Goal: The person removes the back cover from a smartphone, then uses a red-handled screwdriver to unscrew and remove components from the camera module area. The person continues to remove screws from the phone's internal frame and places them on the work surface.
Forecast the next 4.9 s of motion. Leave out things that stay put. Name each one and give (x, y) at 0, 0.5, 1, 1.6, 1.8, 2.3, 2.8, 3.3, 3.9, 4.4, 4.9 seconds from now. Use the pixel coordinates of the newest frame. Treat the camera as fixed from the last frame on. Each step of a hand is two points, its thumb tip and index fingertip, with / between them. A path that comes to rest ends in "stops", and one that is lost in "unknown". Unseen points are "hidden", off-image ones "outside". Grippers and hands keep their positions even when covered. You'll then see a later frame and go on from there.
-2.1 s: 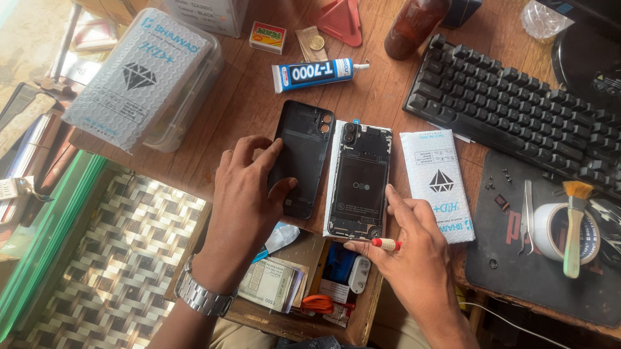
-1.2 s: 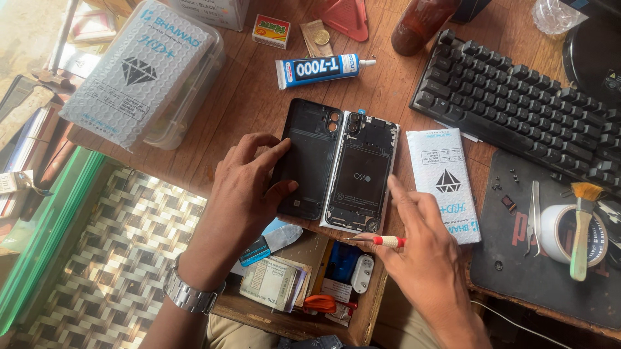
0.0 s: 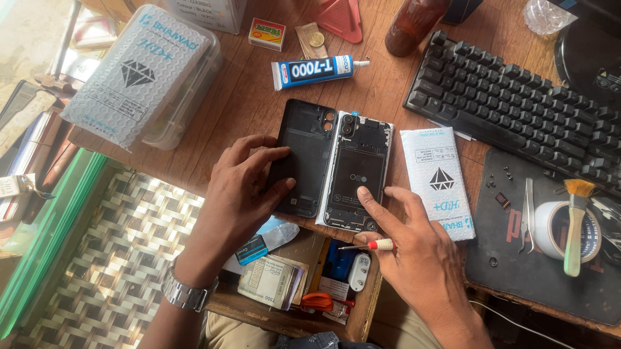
red and white screwdriver: (385, 244) (418, 255) (541, 218) (515, 184) (531, 182) (591, 191) (552, 183) (508, 149) (425, 117) (428, 118) (432, 120)
left hand: (291, 184)/(288, 154) (296, 184)/(279, 142) (293, 183)/(276, 144) (298, 183)/(282, 144) (298, 183)/(284, 144) (298, 183)/(284, 147) (294, 182)/(286, 151) (300, 175)/(284, 139) (358, 201)/(359, 168) stops
right hand: (358, 244)/(355, 191) (372, 239)/(391, 194) (515, 199)/(519, 192) (491, 176)/(498, 171) (503, 169)/(510, 168) (527, 172)/(545, 173) (506, 170)/(516, 172) (455, 147)/(455, 136) (390, 131)/(386, 125) (389, 133)/(385, 122) (396, 131)/(395, 120)

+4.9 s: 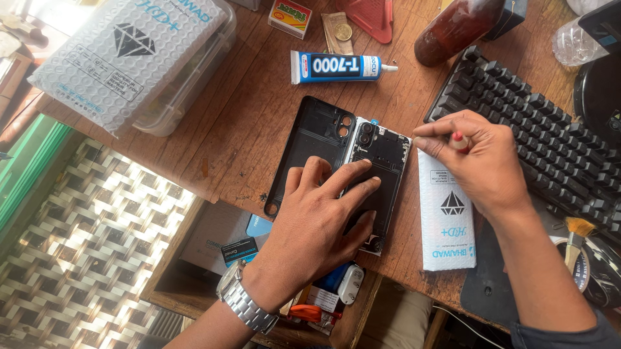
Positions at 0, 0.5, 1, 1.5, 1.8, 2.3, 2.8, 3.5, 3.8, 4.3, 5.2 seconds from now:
red and white screwdriver: (459, 141) (446, 164) (437, 156) (431, 155) (443, 149) (436, 170) (435, 168) (438, 167) (446, 165) (438, 169) (439, 165)
right hand: (417, 145)/(418, 133) (413, 149)/(417, 136) (408, 146)/(408, 137) (414, 144)/(411, 140) (416, 137)/(413, 128) (425, 161)/(412, 142) (425, 160)/(411, 140) (424, 157)/(410, 139) stops

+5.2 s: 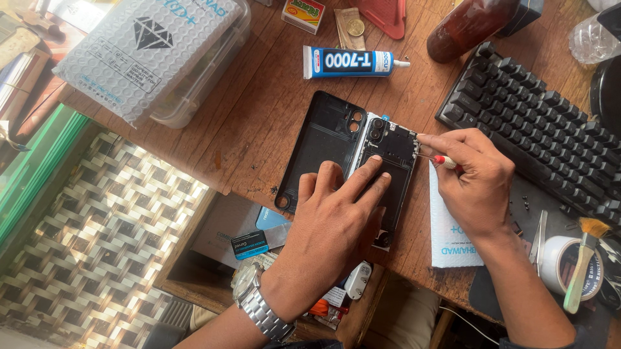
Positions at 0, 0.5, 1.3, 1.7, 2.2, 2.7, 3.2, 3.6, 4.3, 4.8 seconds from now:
red and white screwdriver: (448, 162) (448, 163) (470, 137) (469, 130) (465, 129) (463, 128) (462, 119) (466, 119) (463, 119) (459, 117)
left hand: (375, 215)/(386, 178) (378, 213)/(384, 176) (393, 189)/(401, 146) (398, 194)/(399, 150) (400, 195)/(399, 150) (399, 194)/(400, 150) (401, 197)/(400, 150) (396, 202)/(402, 150) (397, 202)/(401, 149) (395, 207)/(399, 153)
right hand: (435, 151)/(421, 136) (430, 152)/(419, 135) (472, 138)/(476, 132) (466, 128)/(470, 125) (459, 128)/(464, 126) (439, 130)/(454, 121) (450, 116)/(481, 118) (443, 126)/(469, 111) (447, 135)/(473, 111) (447, 128)/(474, 118)

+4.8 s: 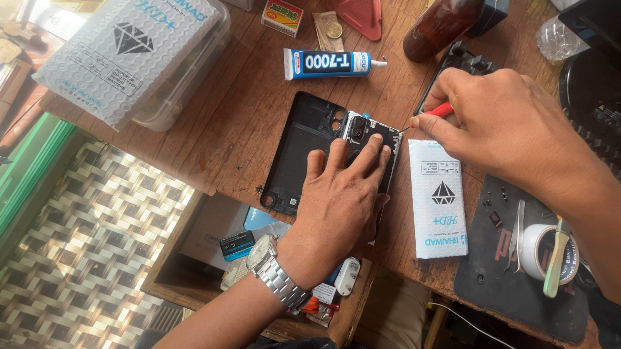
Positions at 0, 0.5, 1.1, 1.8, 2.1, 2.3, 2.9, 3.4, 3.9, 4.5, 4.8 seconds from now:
red and white screwdriver: (437, 112) (442, 113) (443, 121) (453, 115) (435, 114) (425, 118) (423, 110) (415, 109) (417, 109) (474, 71) outside
right hand: (425, 123)/(451, 113) (419, 109)/(452, 112) (423, 125)/(455, 122) (428, 122)/(439, 113) (416, 124)/(427, 114) (410, 129)/(418, 115) (402, 121)/(430, 105) (399, 118)/(430, 109) (396, 116)/(419, 96) (467, 76)/(470, 60) (618, 136)/outside

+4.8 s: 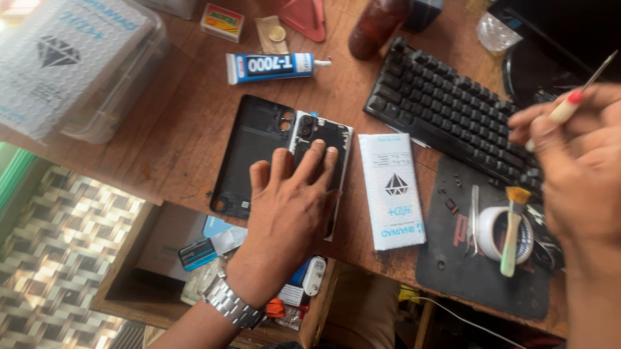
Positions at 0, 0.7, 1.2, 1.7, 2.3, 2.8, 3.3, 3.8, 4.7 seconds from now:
red and white screwdriver: (563, 112) (464, 192) (475, 182) (428, 146) (348, 137) (350, 141) (361, 139) (397, 129) (381, 121)
left hand: (334, 193)/(329, 150) (320, 204)/(328, 158) (318, 210)/(326, 163) (326, 207)/(324, 164) (332, 202)/(324, 159) (331, 201)/(323, 157) (330, 204)/(324, 160) stops
right hand: (539, 116)/(551, 98) (442, 192)/(440, 186) (453, 181)/(455, 177) (402, 153)/(403, 156) (326, 141)/(326, 139) (330, 145)/(326, 135) (340, 144)/(339, 130) (391, 134)/(395, 125) (361, 123)/(406, 92)

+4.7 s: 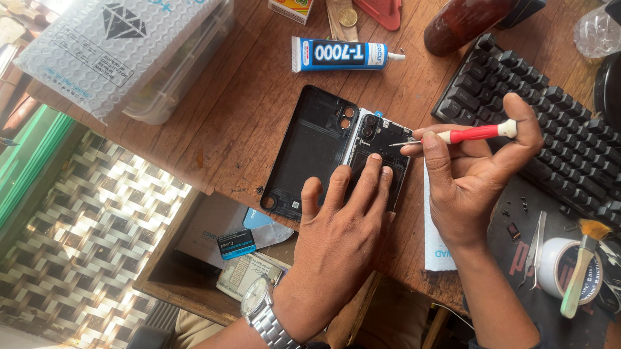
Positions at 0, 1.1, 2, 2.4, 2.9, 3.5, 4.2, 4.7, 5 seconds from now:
red and white screwdriver: (456, 136) (449, 138) (446, 141) (439, 145) (433, 141) (427, 142) (428, 150) (430, 151) (433, 151)
left hand: (383, 218)/(382, 171) (369, 223)/(383, 171) (379, 217)/(383, 171) (382, 216)/(382, 170) (381, 218)/(382, 170) (380, 217)/(381, 172) (382, 217)/(380, 169) (354, 223)/(347, 209) (375, 212)/(368, 205)
right hand: (429, 134)/(497, 107) (422, 138)/(482, 110) (421, 139)/(478, 109) (410, 149)/(463, 122) (413, 147)/(454, 115) (421, 148)/(434, 132) (426, 158)/(451, 154) (421, 170)/(438, 143) (416, 167)/(437, 141)

